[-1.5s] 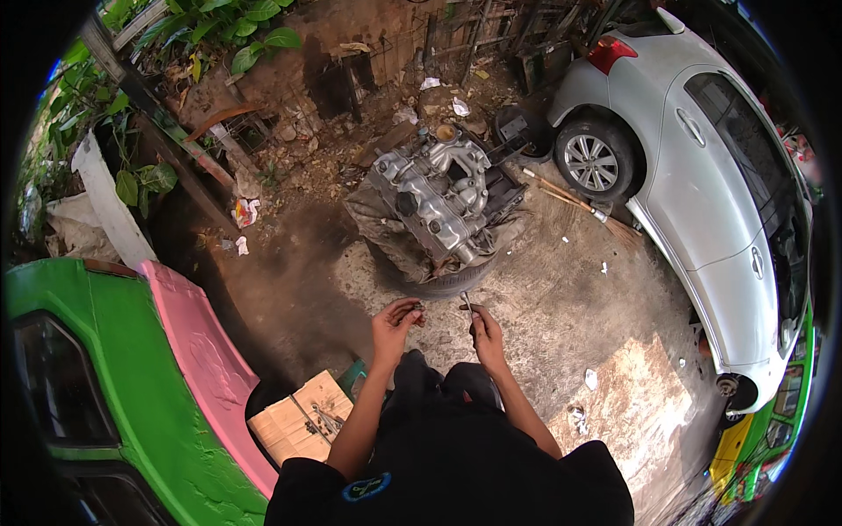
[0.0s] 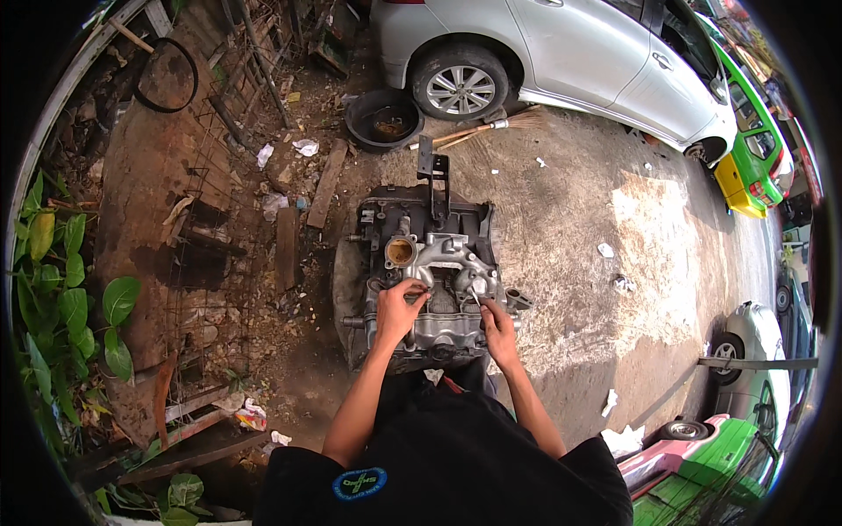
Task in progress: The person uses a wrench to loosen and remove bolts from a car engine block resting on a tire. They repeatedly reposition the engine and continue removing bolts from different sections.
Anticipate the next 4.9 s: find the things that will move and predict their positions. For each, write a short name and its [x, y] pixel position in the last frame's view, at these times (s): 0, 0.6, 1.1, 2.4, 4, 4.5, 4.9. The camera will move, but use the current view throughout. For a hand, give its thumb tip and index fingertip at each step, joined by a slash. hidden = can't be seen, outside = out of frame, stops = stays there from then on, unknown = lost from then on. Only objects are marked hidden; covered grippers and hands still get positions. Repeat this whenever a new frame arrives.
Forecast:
silver combination wrench: [480, 306] [467, 300] [455, 292] [454, 293] [470, 305] stops
right hand: [483, 308]/[479, 302] [470, 302]/[467, 294] [456, 294]/[453, 287] [458, 296]/[456, 289] [474, 309]/[473, 302] [472, 304]/[470, 297] [469, 304]/[465, 295]

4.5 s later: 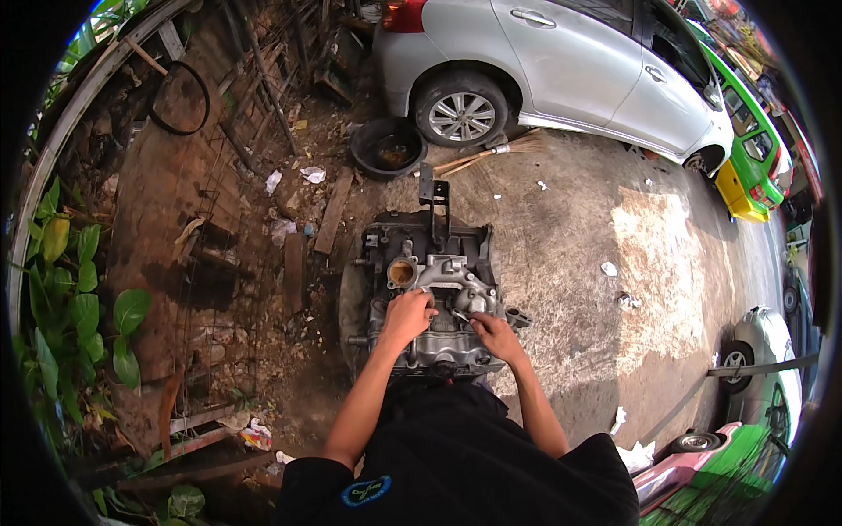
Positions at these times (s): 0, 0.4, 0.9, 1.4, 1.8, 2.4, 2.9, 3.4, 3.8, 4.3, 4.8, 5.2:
silver combination wrench: [470, 320] [466, 320] [466, 319] [466, 318] [467, 316] [459, 313] [455, 309] [469, 303] [467, 302] [455, 320] [463, 324] [467, 310]
left hand: [430, 310]/[430, 307] [428, 313]/[430, 307] [430, 314]/[429, 305] [430, 315]/[429, 308] [433, 314]/[428, 306] [407, 306]/[413, 293] [398, 308]/[403, 301] stops
right hand: [473, 323]/[471, 317] [470, 323]/[466, 315] [468, 322]/[466, 316] [467, 320]/[465, 314] [470, 320]/[468, 315] [460, 314]/[458, 308] [450, 310]/[448, 305] [463, 310]/[445, 302] [471, 312]/[446, 302] [451, 326]/[450, 322] [453, 299]/[447, 309] [448, 313]/[445, 302]

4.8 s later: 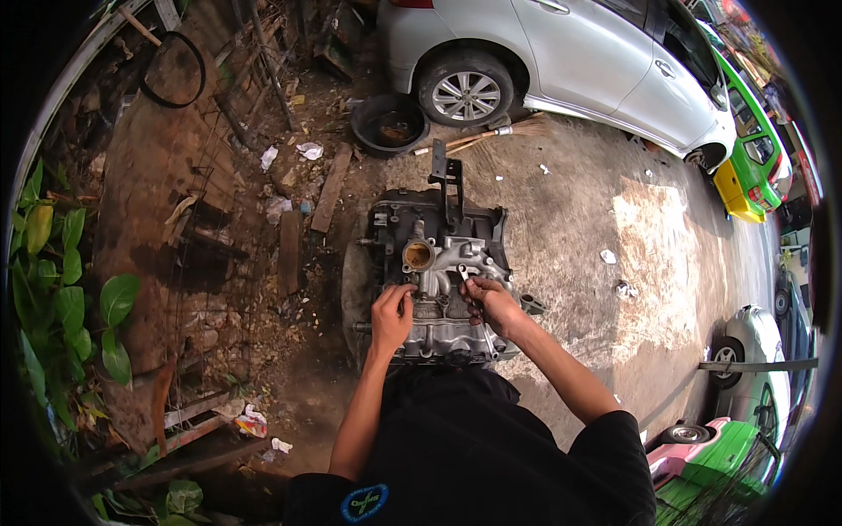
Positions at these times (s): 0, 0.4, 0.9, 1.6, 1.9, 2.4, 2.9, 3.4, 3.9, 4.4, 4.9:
silver combination wrench: [478, 310] [481, 295] [478, 295] [485, 291] [491, 285] [488, 287] [462, 315] [489, 289] [485, 288] [462, 311] [483, 291]
left hand: [407, 294]/[413, 287] [407, 294]/[412, 288] [407, 293]/[412, 287] [406, 293]/[411, 287] [405, 292]/[410, 286] [404, 292]/[409, 286] [389, 286]/[395, 281] stops
right hand: [468, 283]/[461, 294] [461, 297]/[457, 286] [471, 302]/[456, 289] [467, 285]/[467, 289] [461, 294]/[462, 290] [462, 299]/[457, 290] [445, 288]/[441, 297] [462, 286]/[459, 278] [465, 297]/[450, 285] [443, 300]/[447, 305] [459, 292]/[458, 285]

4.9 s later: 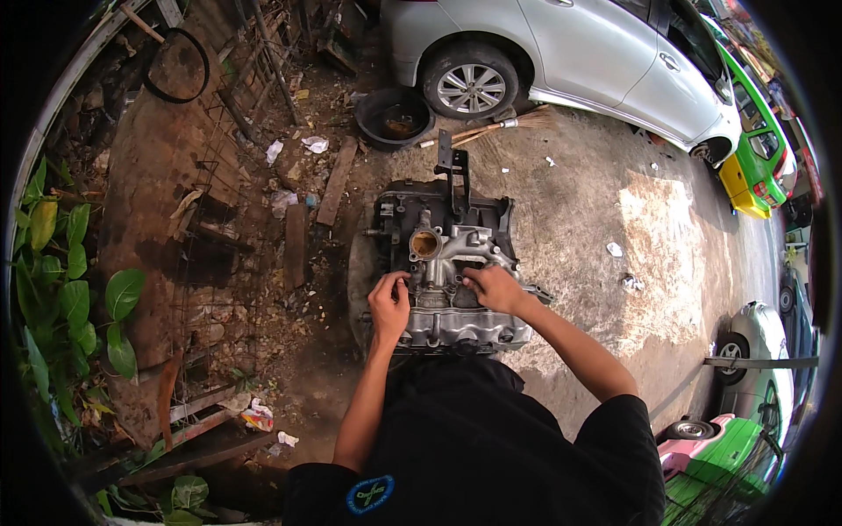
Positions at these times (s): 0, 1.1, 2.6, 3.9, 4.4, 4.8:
right hand: [466, 282]/[464, 275] [470, 287]/[460, 277] [479, 292]/[462, 279] [478, 298]/[463, 274] stops

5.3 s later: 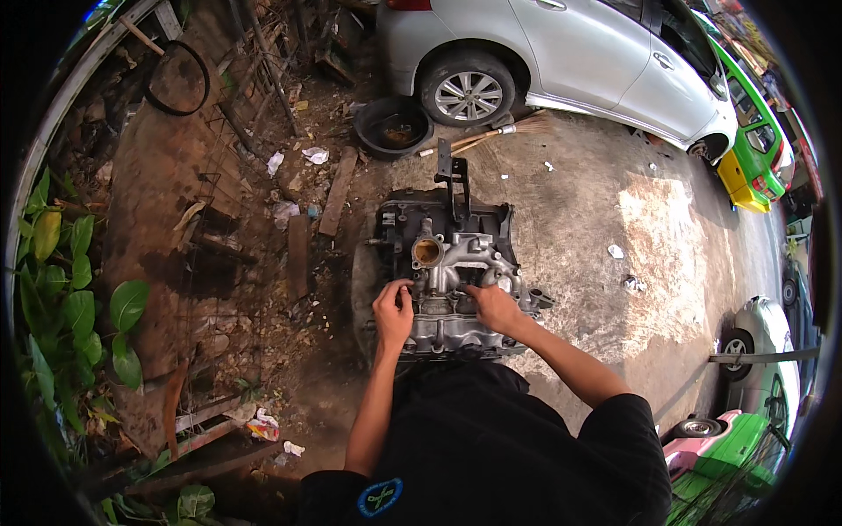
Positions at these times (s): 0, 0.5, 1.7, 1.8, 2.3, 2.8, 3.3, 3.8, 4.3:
silver combination wrench: [487, 297] [487, 293] [493, 287] [493, 286] [497, 276] [487, 301] [420, 317] [423, 323] [500, 285]
right hand: [479, 308]/[466, 289] [477, 299]/[469, 290] [485, 301]/[467, 283] [484, 301]/[466, 283] [475, 295]/[463, 283] [469, 305]/[466, 298] [447, 304]/[438, 312] [448, 291]/[437, 299] [475, 275]/[478, 290]

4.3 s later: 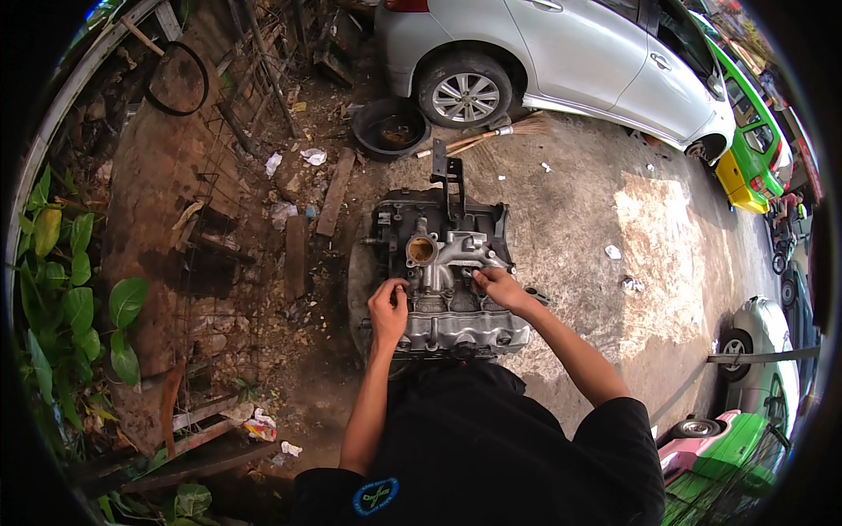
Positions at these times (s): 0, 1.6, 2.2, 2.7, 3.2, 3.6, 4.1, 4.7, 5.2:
silver combination wrench: [495, 284] [472, 320] [477, 308] [490, 285] [490, 281] [491, 285] [465, 322] [480, 305] [484, 295]
right hand: [470, 274]/[473, 289] [455, 310]/[453, 311] [467, 302]/[463, 291] [465, 287]/[463, 286] [466, 291]/[458, 279] [464, 292]/[455, 271] [450, 308]/[448, 291] [465, 302]/[458, 286] [466, 292]/[466, 298]

